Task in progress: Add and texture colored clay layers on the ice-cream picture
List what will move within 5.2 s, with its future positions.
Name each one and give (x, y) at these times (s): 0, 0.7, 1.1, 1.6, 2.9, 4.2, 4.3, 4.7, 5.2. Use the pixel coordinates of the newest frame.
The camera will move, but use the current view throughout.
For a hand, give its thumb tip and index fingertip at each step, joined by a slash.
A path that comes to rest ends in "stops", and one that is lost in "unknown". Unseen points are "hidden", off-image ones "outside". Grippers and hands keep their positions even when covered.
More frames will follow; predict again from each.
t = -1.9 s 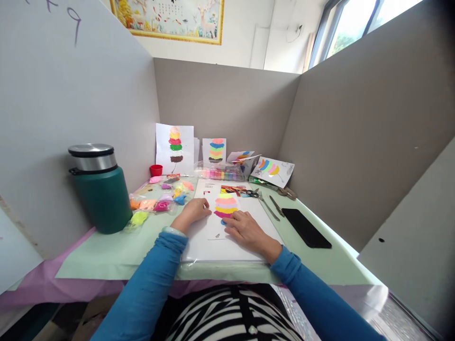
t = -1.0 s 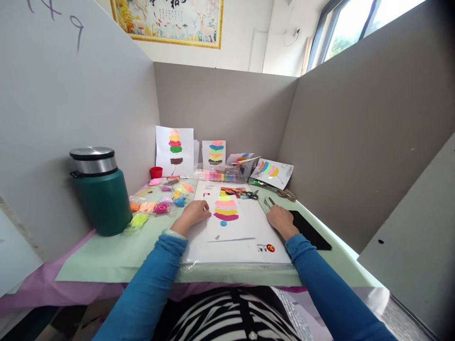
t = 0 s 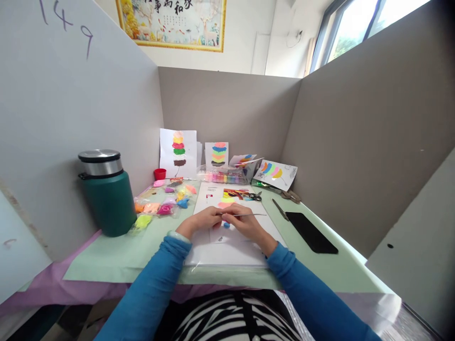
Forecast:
metal clay sculpting spatula: (245, 215) (261, 209) (262, 215) (260, 205) (252, 208) (254, 207) (254, 208) (249, 209) (248, 209)
left hand: (226, 217)/(224, 225) (214, 213)/(212, 209) (214, 213)/(210, 210) (220, 217)/(215, 210) stops
right hand: (226, 214)/(222, 211) (240, 209)/(243, 211) (240, 209)/(241, 217) (244, 199)/(244, 207) (240, 207)/(239, 217) (244, 209)/(242, 217) (243, 209)/(241, 216) (238, 209)/(237, 219) (237, 210)/(237, 218)

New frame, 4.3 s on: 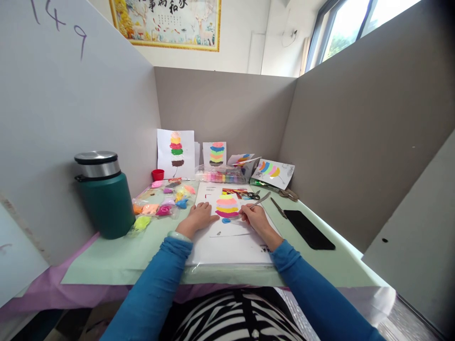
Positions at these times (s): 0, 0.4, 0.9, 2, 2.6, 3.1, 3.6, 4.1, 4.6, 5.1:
metal clay sculpting spatula: (252, 207) (248, 208) (247, 208) (246, 207) (251, 207) (256, 206) (250, 207) (256, 206) (257, 204) (243, 213)
left hand: (218, 216)/(213, 210) (218, 216)/(213, 209) (218, 216)/(213, 209) (218, 216)/(213, 209) (218, 216)/(213, 210) (218, 216)/(213, 210) (218, 216)/(213, 210) (218, 216)/(212, 209) (217, 213)/(214, 207) (231, 213)/(240, 206)
right hand: (242, 208)/(240, 215) (237, 209)/(236, 218) (236, 210)/(236, 217) (235, 210)/(235, 217) (239, 210)/(239, 216) (246, 208)/(245, 214) (238, 210)/(238, 217) (244, 209)/(243, 215) (245, 203)/(244, 210) (231, 212)/(228, 211)

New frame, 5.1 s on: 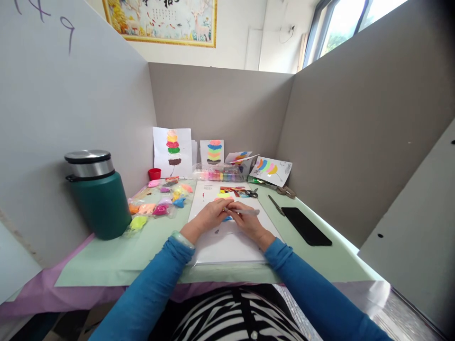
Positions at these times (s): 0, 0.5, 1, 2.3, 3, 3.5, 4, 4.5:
metal clay sculpting spatula: (240, 211) (210, 195) (208, 200) (208, 201) (200, 198) (205, 200) (200, 196) (203, 199)
left hand: (229, 212)/(237, 204) (217, 200)/(216, 204) (219, 209)/(218, 211) (220, 210)/(218, 212) (207, 207)/(208, 208) (215, 210)/(214, 212) (209, 205)/(210, 207) (212, 209)/(212, 211)
right hand: (228, 211)/(226, 210) (241, 208)/(242, 215) stops

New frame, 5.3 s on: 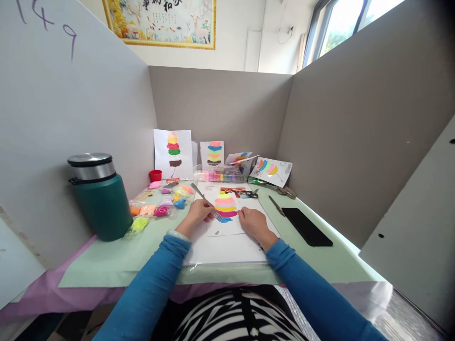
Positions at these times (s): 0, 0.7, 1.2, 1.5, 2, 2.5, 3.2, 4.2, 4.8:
metal clay sculpting spatula: (205, 200) (230, 195) (245, 204) (253, 201) (242, 205) (247, 204) (243, 205) (254, 203) (246, 204)
left hand: (215, 210)/(214, 211) (224, 205)/(221, 214) (229, 209)/(218, 221) (217, 205)/(217, 208) (212, 213)/(211, 214) stops
right hand: (240, 211)/(242, 216) (235, 207)/(233, 207) (235, 203)/(229, 206) (237, 203)/(235, 209) (234, 212)/(233, 221) (240, 211)/(237, 218) (236, 211)/(235, 219) (245, 208)/(243, 213) (238, 210)/(237, 217)

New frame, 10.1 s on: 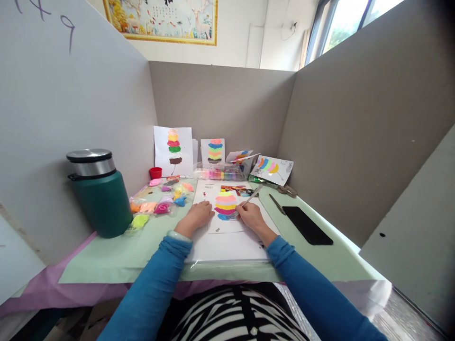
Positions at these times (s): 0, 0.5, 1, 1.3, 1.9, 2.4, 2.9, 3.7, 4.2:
metal clay sculpting spatula: (246, 202) (244, 202) (245, 202) (249, 201) (244, 202) (246, 202) (248, 201) (248, 201) (255, 200)
right hand: (240, 207)/(237, 212) (238, 207)/(235, 213) (239, 207)/(236, 214) (240, 206)/(237, 212) (237, 207)/(235, 213) (239, 207)/(237, 213) (241, 207)/(238, 212) (241, 207)/(238, 211) (248, 204)/(245, 207)

